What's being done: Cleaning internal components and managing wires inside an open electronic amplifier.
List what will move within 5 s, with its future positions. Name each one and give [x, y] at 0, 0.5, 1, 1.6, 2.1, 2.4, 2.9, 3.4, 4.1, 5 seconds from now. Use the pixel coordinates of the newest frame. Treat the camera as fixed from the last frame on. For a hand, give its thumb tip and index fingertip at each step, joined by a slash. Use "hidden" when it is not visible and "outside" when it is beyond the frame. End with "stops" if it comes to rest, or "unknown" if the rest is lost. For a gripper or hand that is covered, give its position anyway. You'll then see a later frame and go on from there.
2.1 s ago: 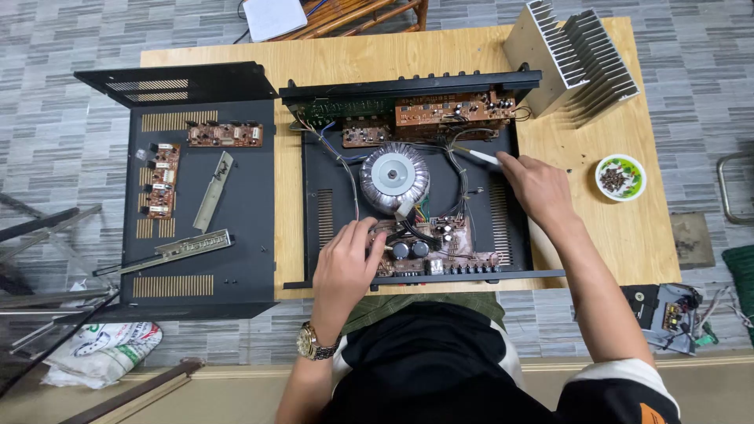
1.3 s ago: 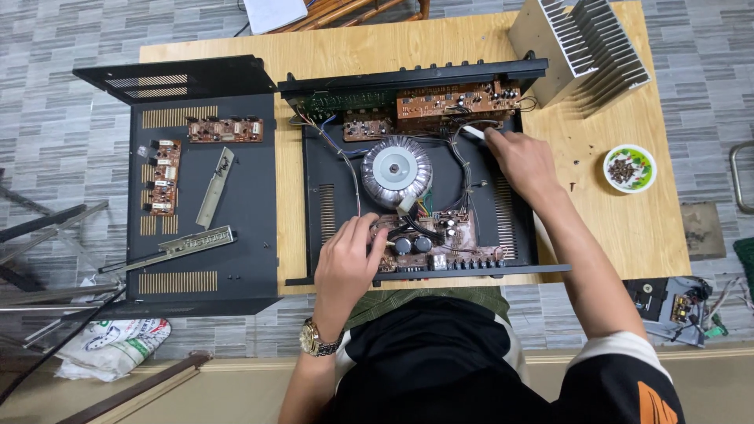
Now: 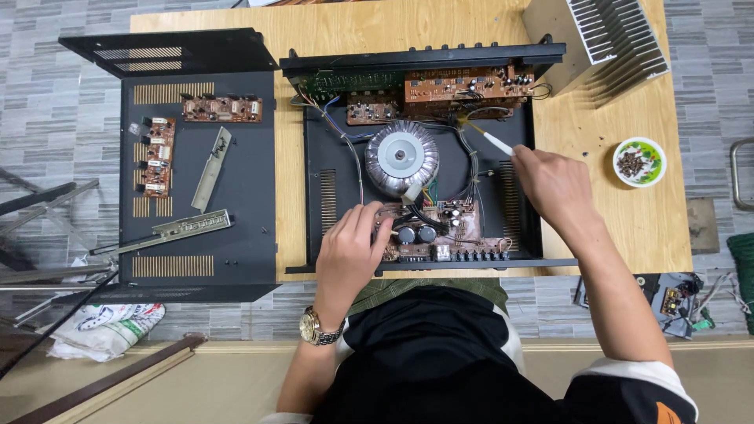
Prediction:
small white-handled cleaning brush: [489, 138] [473, 121] [505, 143] [454, 138] [445, 135] [444, 133] [442, 128] [449, 138] [442, 129] [449, 143]
right hand: [516, 160]/[517, 156] [494, 139]/[493, 131] [534, 170]/[535, 163] [485, 155]/[486, 152] [468, 153]/[474, 153] [467, 151]/[476, 152] [459, 147]/[470, 146] [458, 162]/[464, 168] [458, 143]/[452, 151] [453, 165]/[451, 166]

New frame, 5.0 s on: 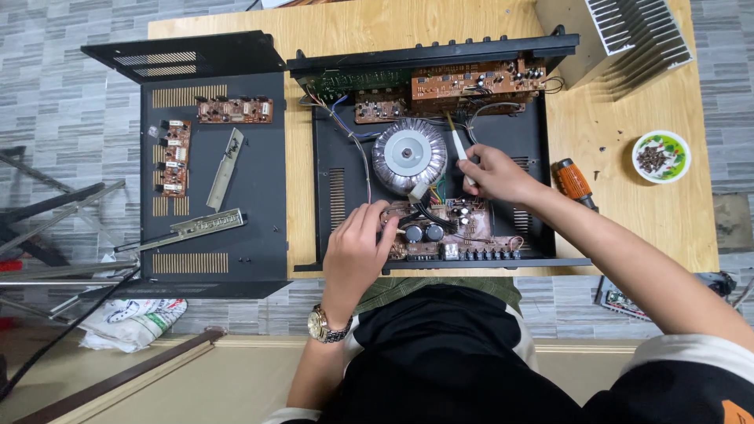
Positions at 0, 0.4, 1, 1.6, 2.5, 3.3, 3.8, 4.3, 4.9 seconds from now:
small white-handled cleaning brush: [457, 141] [457, 128] [474, 145] [443, 208] [321, 150] [344, 136] [343, 132] [323, 132] [325, 119]
left hand: [397, 219]/[388, 208] [396, 218]/[387, 209] [398, 219]/[389, 208] [398, 228]/[407, 220] [318, 158]/[313, 164] [342, 145]/[332, 147] [324, 152]/[331, 136] [301, 148]/[304, 131] [304, 137]/[323, 115]
right hand: [461, 164]/[460, 164] [466, 143]/[466, 149] [488, 167]/[487, 175] [474, 247]/[475, 242] [489, 225]/[501, 225] [485, 228]/[495, 225] stops

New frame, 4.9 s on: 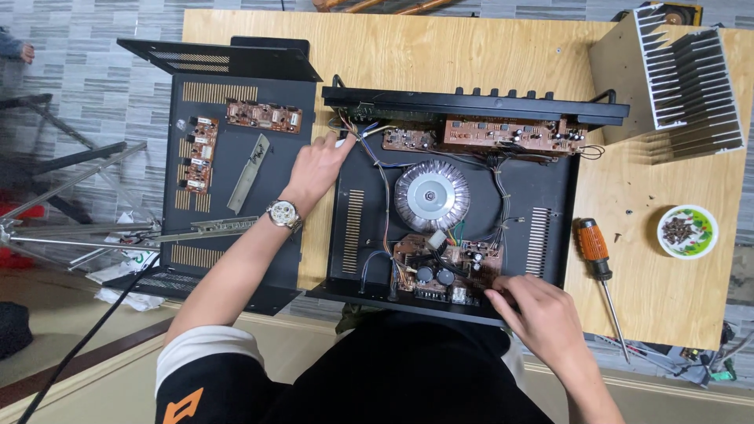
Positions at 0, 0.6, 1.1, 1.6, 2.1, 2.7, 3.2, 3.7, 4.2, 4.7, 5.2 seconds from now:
small white-handled cleaning brush: [351, 139] [331, 149] [361, 153] [371, 152] [385, 144] [394, 143] [407, 143] [398, 141] [383, 144] [386, 149] [388, 154]
left hand: [328, 154]/[349, 135] [299, 165]/[316, 145] [345, 169]/[338, 160] [344, 168]/[348, 160] [355, 159]/[361, 148] [365, 157]/[375, 142] [379, 156]/[393, 139] [358, 159]/[379, 136] [345, 160]/[363, 139] [349, 163]/[364, 147] [348, 170]/[366, 151]

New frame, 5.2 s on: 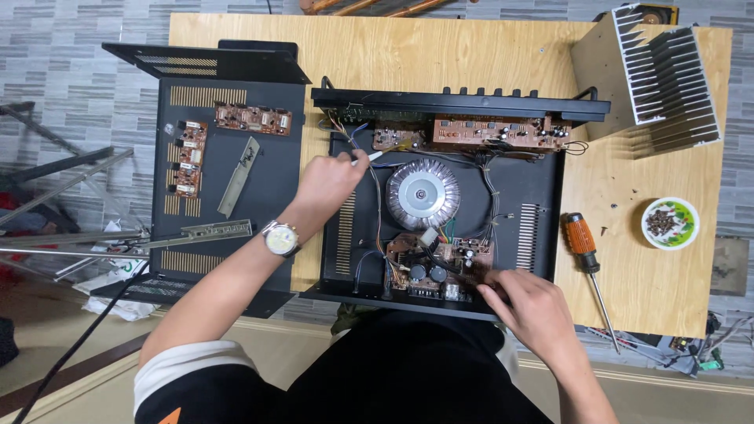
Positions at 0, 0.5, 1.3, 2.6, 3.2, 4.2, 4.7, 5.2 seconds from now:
small white-handled cleaning brush: [378, 154] [388, 145] [343, 152] [313, 140] [324, 133] [319, 142] [299, 166] [412, 257]
left hand: [339, 171]/[356, 153] [351, 155]/[368, 140] [305, 163]/[317, 151] [290, 142]/[290, 140] [313, 135]/[298, 140] [306, 144]/[295, 145] [288, 171]/[270, 174] [387, 267]/[379, 257]
right hand: [482, 288]/[494, 285] [482, 289]/[493, 284] [481, 290]/[490, 284] [480, 290]/[491, 285] [481, 290]/[491, 283] [481, 291]/[490, 285] [480, 291]/[491, 286] [487, 282]/[487, 270]

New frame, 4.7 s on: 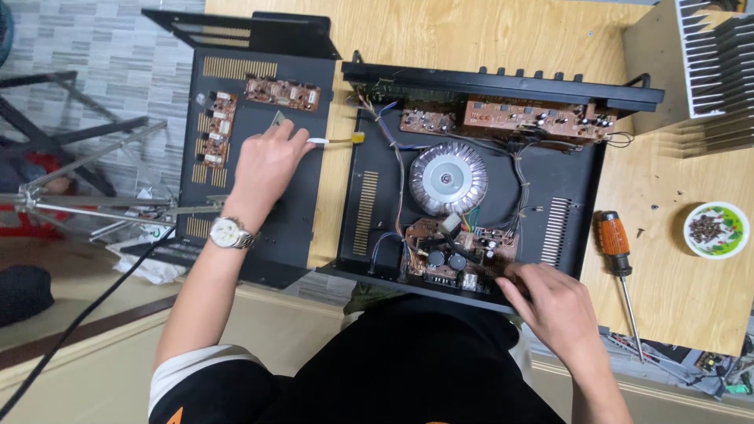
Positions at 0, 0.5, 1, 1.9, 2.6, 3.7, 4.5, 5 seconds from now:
small white-handled cleaning brush: [325, 141] [433, 240] [469, 262] [468, 258] [471, 260] [458, 264] [466, 260] [466, 258]
left hand: [314, 145]/[296, 147] [406, 249]/[399, 237] [451, 267]/[443, 260] [448, 265]/[440, 258] [449, 269]/[443, 262] [435, 271]/[427, 261] [444, 269]/[438, 260] [444, 266]/[438, 259]
right hand: [501, 281]/[513, 278] [510, 272]/[512, 259] [522, 269]/[519, 265] [522, 272]/[519, 274] [532, 277]/[525, 275] [522, 277]/[521, 280] [526, 277]/[522, 274] [531, 272]/[528, 272]

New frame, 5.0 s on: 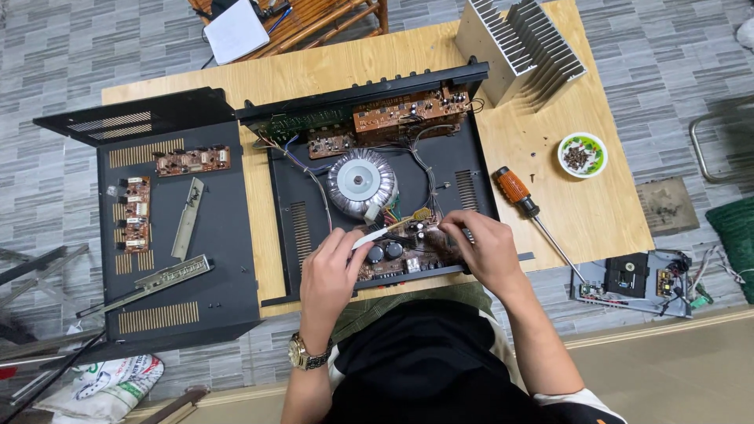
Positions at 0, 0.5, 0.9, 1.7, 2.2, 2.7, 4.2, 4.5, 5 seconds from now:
right hand: [445, 223]/[443, 223] [441, 225]/[437, 221] [441, 220]/[431, 220] [444, 223]/[434, 228] [440, 227]/[431, 227] [442, 225]/[433, 226] [440, 221]/[434, 220] [446, 216]/[440, 217] [521, 181]/[520, 184]

